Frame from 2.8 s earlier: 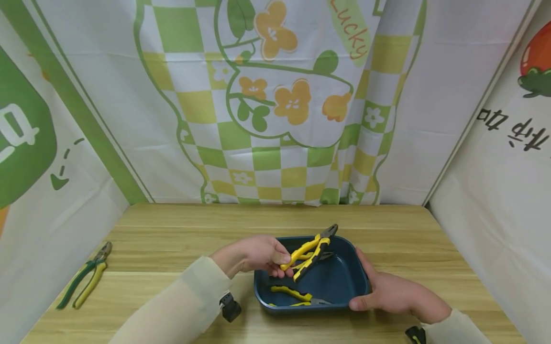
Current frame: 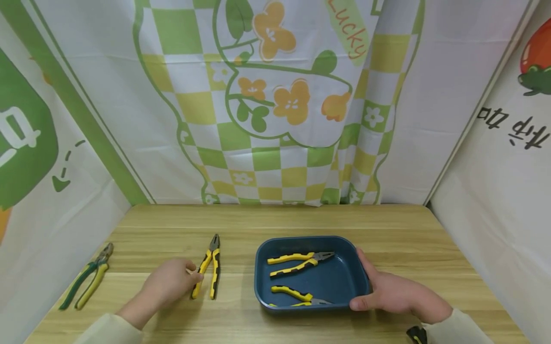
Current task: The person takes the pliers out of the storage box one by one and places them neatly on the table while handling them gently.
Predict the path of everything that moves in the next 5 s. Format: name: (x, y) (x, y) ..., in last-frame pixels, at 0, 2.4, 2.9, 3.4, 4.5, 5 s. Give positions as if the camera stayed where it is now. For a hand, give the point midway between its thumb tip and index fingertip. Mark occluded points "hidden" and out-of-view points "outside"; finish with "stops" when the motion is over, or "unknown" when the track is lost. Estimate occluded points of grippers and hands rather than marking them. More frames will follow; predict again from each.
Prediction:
large yellow and black pliers: (210, 263) hidden (126, 267) stops

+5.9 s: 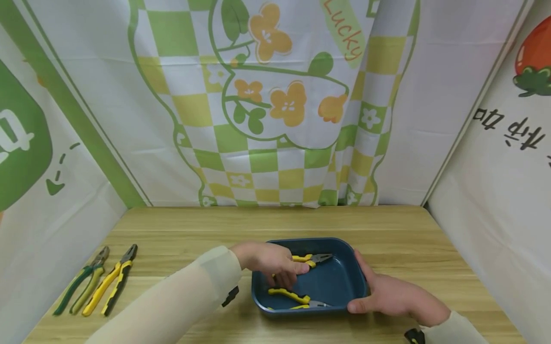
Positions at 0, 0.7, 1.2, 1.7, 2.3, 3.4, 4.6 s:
yellow needle-nose pliers: (298, 301) (299, 301) (299, 302) (300, 301) (308, 285) (285, 247) (206, 263)
left hand: (293, 275) (282, 290) (279, 296) (281, 292) (288, 278) (270, 253) (195, 266)

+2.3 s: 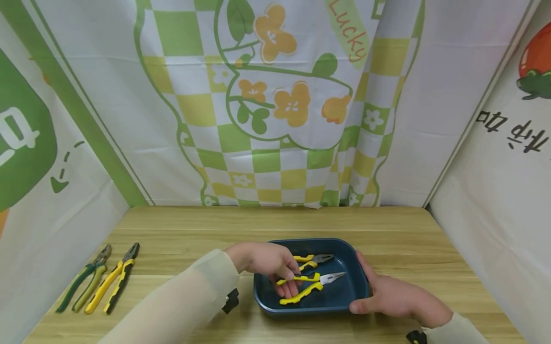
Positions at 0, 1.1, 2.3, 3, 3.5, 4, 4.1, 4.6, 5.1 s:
yellow needle-nose pliers: (310, 285) (287, 247) (208, 262) (208, 268) (208, 268) (202, 269) (196, 268) (164, 271) (156, 271)
left hand: (290, 278) (272, 253) (197, 265) (194, 272) (207, 270) (196, 285) (191, 285) (165, 285) (158, 285)

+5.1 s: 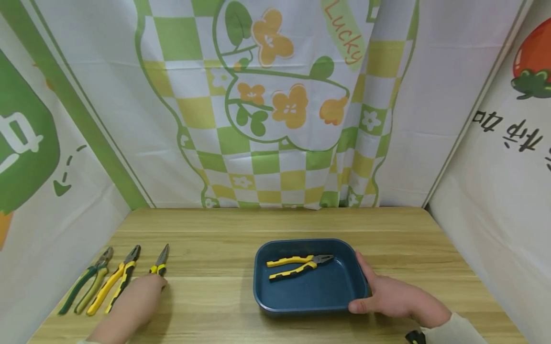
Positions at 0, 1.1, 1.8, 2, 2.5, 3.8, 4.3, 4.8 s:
yellow and black combination pliers: (300, 265) (300, 265) (300, 265) (300, 265) (301, 265) (316, 301) (315, 304) (313, 305)
left hand: (159, 287) (231, 259) (293, 255) (300, 251) (309, 247) (314, 270) (302, 270) (304, 272)

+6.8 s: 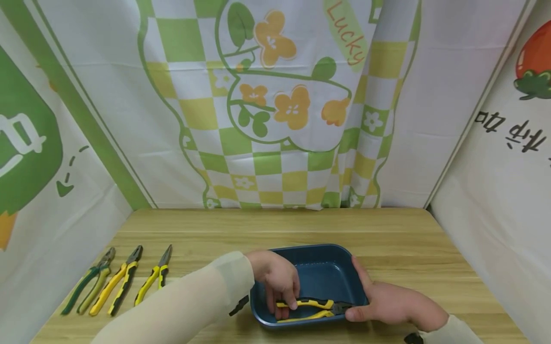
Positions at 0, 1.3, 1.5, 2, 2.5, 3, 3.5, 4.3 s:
yellow and black combination pliers: (316, 309) (316, 309) (316, 308) (316, 307) (316, 305) (310, 296) (304, 286) (263, 252)
left hand: (288, 303) (288, 304) (289, 302) (291, 300) (291, 296) (286, 289) (278, 286) (245, 264)

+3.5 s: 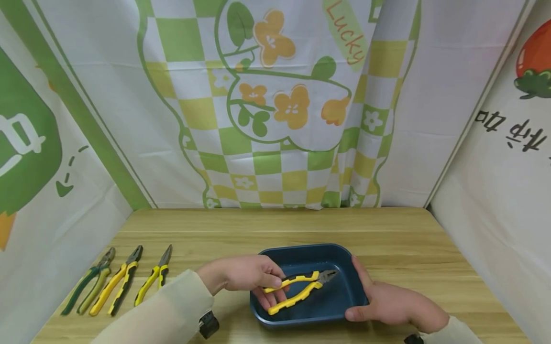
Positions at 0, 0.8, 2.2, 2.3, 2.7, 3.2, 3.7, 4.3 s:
yellow and black combination pliers: (304, 286) (263, 252) (207, 271) (207, 272) (206, 273) (204, 271) (200, 270) (201, 265)
left hand: (278, 285) (245, 264) (195, 282) (194, 283) (202, 282) (205, 302) (200, 297) unknown

